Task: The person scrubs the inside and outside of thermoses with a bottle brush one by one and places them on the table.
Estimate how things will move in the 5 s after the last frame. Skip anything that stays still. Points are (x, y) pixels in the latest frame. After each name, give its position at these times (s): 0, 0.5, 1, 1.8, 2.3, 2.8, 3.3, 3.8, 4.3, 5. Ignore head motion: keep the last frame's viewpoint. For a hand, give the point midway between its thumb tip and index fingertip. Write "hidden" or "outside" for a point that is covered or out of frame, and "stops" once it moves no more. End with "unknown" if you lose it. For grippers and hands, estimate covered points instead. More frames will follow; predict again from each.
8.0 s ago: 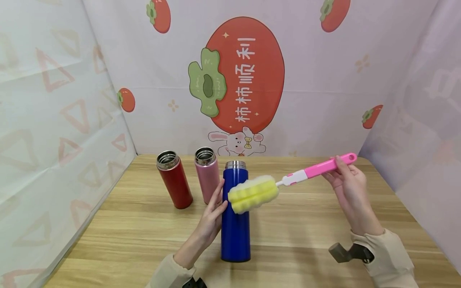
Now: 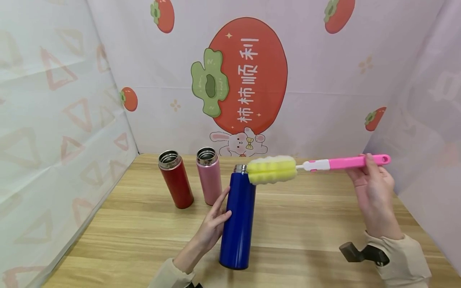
blue thermos: (238, 218) (231, 206) (213, 184) (212, 179) (211, 177) (205, 180) (206, 183) (211, 180) (211, 181) (228, 188)
bottle brush with yellow sponge and pink handle: hidden hidden (309, 196) (289, 204) (278, 212) (285, 209) (292, 207) (277, 213) (291, 213) (314, 212)
left hand: (230, 200) (220, 192) (198, 174) (193, 171) (195, 172) (188, 174) (187, 176) (193, 175) (196, 176) (222, 184)

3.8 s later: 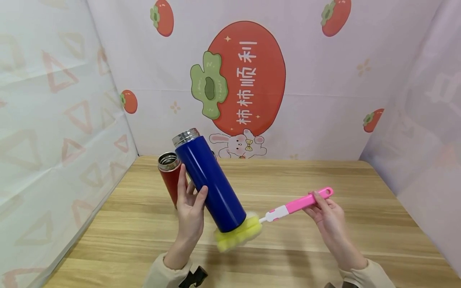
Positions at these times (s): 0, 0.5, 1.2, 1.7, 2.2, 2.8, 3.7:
blue thermos: (210, 181) (210, 183) (227, 189) (243, 183) (246, 176) (246, 177) (242, 185)
bottle brush with yellow sponge and pink handle: (276, 214) (289, 214) (313, 213) (310, 223) (299, 226) (286, 223) (287, 226)
left hand: (192, 176) (195, 177) (221, 185) (238, 180) (243, 172) (243, 173) (241, 183)
right hand: (314, 194) (329, 195) (359, 201) (354, 210) (340, 212) (327, 214) (325, 218)

